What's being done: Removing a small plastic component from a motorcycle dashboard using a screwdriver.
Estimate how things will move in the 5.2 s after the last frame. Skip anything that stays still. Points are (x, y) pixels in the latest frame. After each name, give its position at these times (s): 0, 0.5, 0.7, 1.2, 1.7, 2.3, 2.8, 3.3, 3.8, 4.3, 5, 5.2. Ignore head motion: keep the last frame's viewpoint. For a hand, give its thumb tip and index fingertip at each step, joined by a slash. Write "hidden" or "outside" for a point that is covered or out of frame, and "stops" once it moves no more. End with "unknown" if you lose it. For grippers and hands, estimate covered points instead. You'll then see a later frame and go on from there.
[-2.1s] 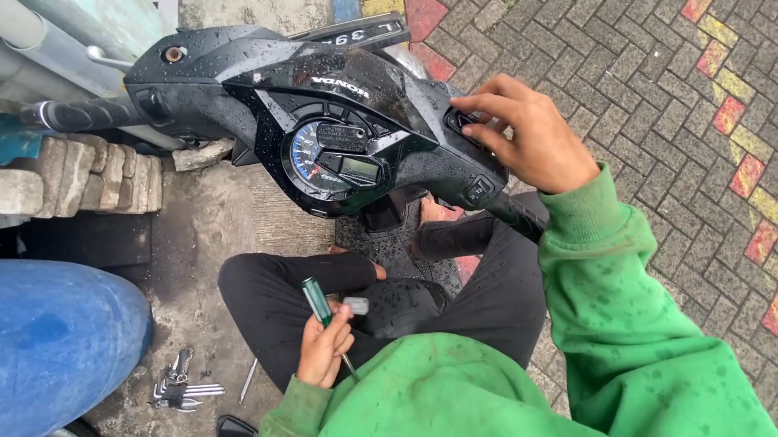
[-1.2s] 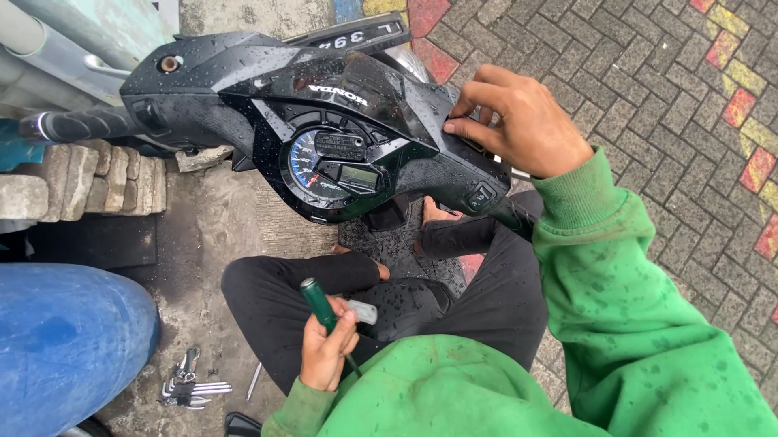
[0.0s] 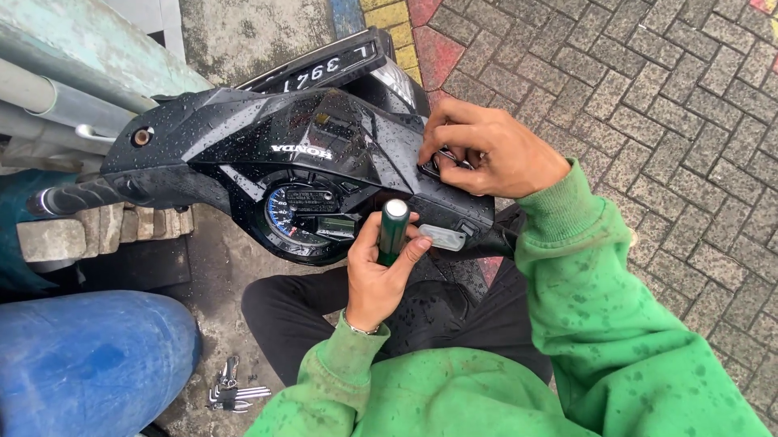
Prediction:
green-handled screwdriver: (391, 237) (393, 239) (394, 238) (394, 237) (394, 237) (393, 238) (396, 247) (402, 259) (399, 268) stops
translucent white plastic plate: (441, 238) (444, 239) (443, 238) (443, 237) (443, 235) (443, 236) (447, 240) (448, 245) stops
black rubber reservoir diaphragm: (447, 164) (442, 167) (446, 168) (450, 166) (460, 151) (477, 142) (491, 127) (483, 133) (528, 171) (516, 211) (514, 208) (523, 179)
silver brake lever: hidden hidden hidden hidden (514, 188) (514, 188) (514, 188) (514, 188) (509, 185) (505, 201) (507, 222) (512, 206)
left hand: (426, 237)/(413, 216) (428, 238)/(413, 222) (428, 237)/(414, 222) (428, 237)/(414, 222) (426, 239)/(413, 225) (428, 240)/(414, 226) (433, 241)/(419, 235) (438, 249)/(423, 241) (433, 254)/(421, 243) (434, 257)/(420, 245) stops
right hand: (437, 156)/(424, 158) (431, 150)/(414, 152) (460, 135)/(418, 160) (438, 168)/(433, 162) (477, 133)/(472, 141) (497, 121)/(493, 122) (502, 136)/(515, 131) (497, 139)/(507, 137) (541, 183)/(552, 176) (528, 223)/(538, 219) (527, 215)/(535, 215) (536, 191)/(543, 188)

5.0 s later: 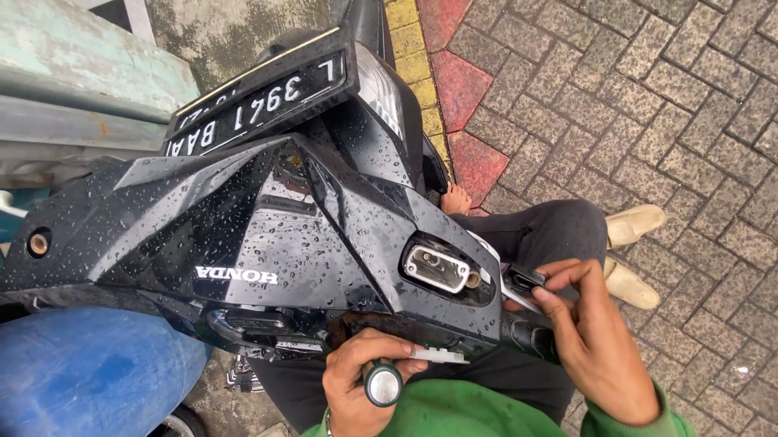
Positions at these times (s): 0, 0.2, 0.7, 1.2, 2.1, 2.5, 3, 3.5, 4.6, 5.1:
green-handled screwdriver: (381, 382) (384, 384) (392, 385) (396, 391) (386, 377) (344, 412) outside (330, 417) outside outside
translucent white plastic plate: (439, 356) (441, 355) (444, 356) (444, 359) (437, 356) (421, 414) outside (408, 412) outside outside
black rubber reservoir diaphragm: (526, 278) (539, 242) (526, 262) (521, 225) (515, 255) (472, 367) (482, 395) (497, 379) (413, 434) outside
silver brake lever: (518, 297) (525, 280) (528, 293) (527, 271) (550, 287) (566, 297) stops
left hand: (424, 359)/(407, 347) (429, 362)/(409, 348) (432, 366)/(413, 348) (437, 369)/(415, 351) (425, 361)/(409, 352) (399, 413)/(386, 407) outside (376, 421)/(366, 401) outside outside
right hand: (543, 291)/(553, 290) (556, 260)/(565, 258) (535, 270)/(539, 269) (536, 238)/(543, 235) (541, 266)/(555, 272) (517, 372)/(515, 389) (499, 407)/(520, 426) (520, 395)/(523, 377) outside outside

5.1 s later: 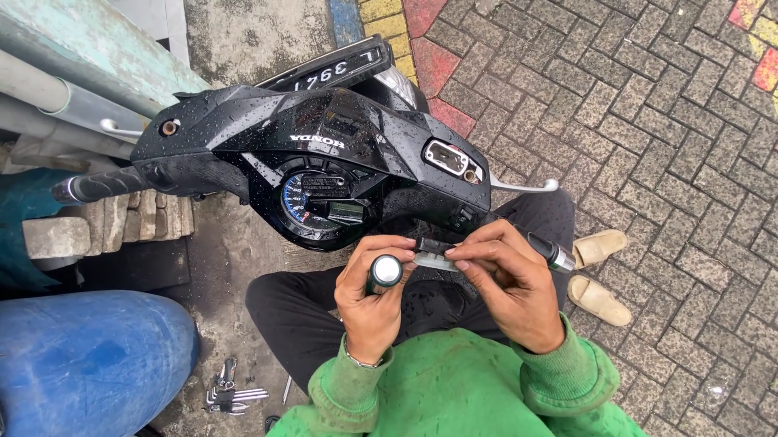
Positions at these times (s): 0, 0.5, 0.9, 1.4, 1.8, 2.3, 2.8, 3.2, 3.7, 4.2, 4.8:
green-handled screwdriver: (383, 276) (364, 255) (399, 191) (403, 199) stops
translucent white plastic plate: (435, 262) (426, 245) (454, 193) (459, 199) stops
black rubber reservoir diaphragm: (434, 245) (487, 188) (485, 150) (478, 138) (468, 149) (450, 159) stops
left hand: (416, 255)/(412, 256) (399, 247)/(398, 243) (434, 195)/(429, 196) (438, 199)/(432, 197) (437, 197)/(431, 195) (440, 199)/(434, 195) stops
right hand: (461, 259)/(449, 251) (505, 203)/(502, 192) (499, 156)/(499, 148) (488, 146)/(496, 142) (480, 145)/(485, 137) (463, 150)/(469, 144) (457, 155)/(463, 147) (454, 157)/(461, 141) (432, 160)/(426, 144) (437, 158)/(434, 137) (460, 151)/(435, 137)

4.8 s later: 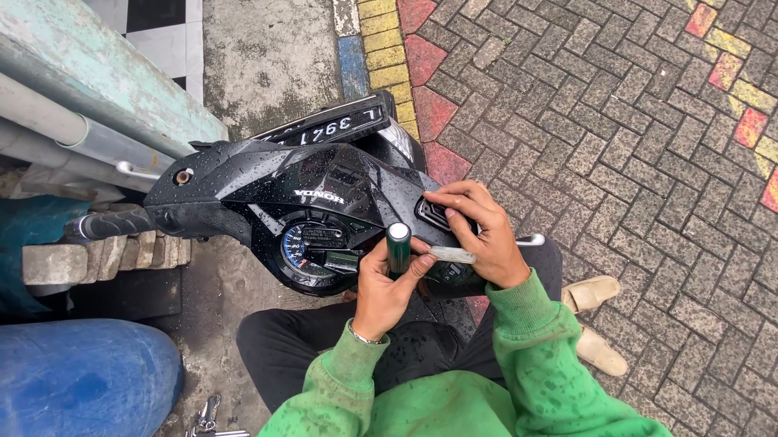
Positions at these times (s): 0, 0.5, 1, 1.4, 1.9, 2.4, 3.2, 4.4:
right hand: (450, 208)/(427, 195) (442, 212)/(427, 193) (459, 219)/(445, 189) (457, 216)/(448, 184) (455, 227)/(450, 184) (447, 227)/(446, 190) (451, 215)/(432, 206) (419, 150)/(410, 114)

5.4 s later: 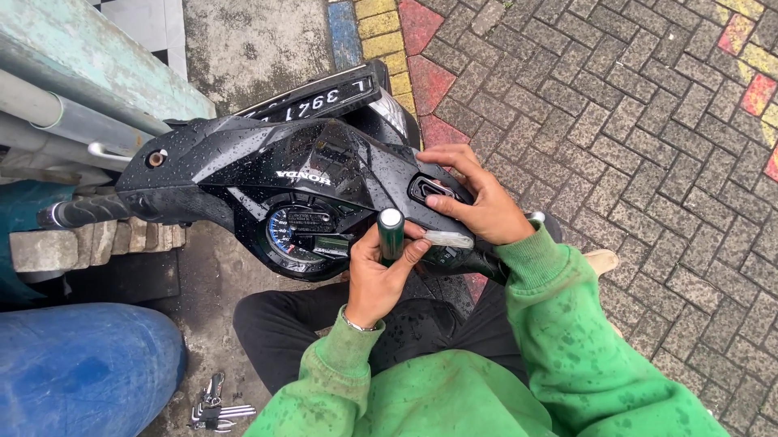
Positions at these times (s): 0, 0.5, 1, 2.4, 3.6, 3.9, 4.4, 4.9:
right hand: (425, 199)/(419, 155) (442, 184)/(430, 155) (444, 185)/(439, 170) (449, 190)/(433, 199) (459, 186)/(442, 188) (457, 186)/(441, 183) (443, 183)/(442, 161) (459, 171)/(452, 160)

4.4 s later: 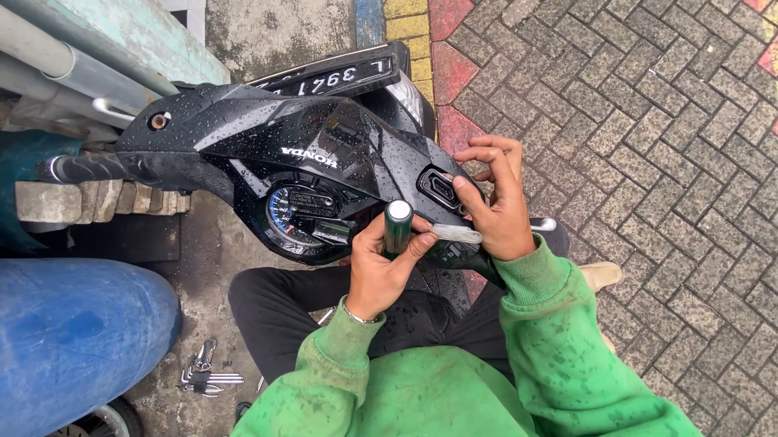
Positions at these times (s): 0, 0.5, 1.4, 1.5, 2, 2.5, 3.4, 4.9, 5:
green-handled screwdriver: (397, 229) (396, 228) (407, 199) (408, 197) (416, 175) (420, 185) (424, 189) (415, 188) (408, 191)
translucent white plastic plate: (456, 233) (458, 228) (468, 201) (465, 198) (454, 190) (447, 196) (448, 194) (444, 189) (441, 189)
left hand: (430, 233)/(423, 227) (431, 229)/(424, 221) (423, 191)/(428, 180) (420, 191)/(422, 180) (431, 190)/(431, 171) (439, 194)/(430, 188) (441, 200)/(440, 195) (427, 195)/(432, 182) (427, 193)/(431, 183)
right hand: (457, 179)/(458, 156) (475, 168)/(469, 155) (489, 201)/(494, 196) (486, 201)/(499, 190) (457, 204)/(468, 198) (461, 197)/(460, 198) (458, 194)/(461, 201) (454, 180)/(452, 178) (453, 177)/(450, 175)

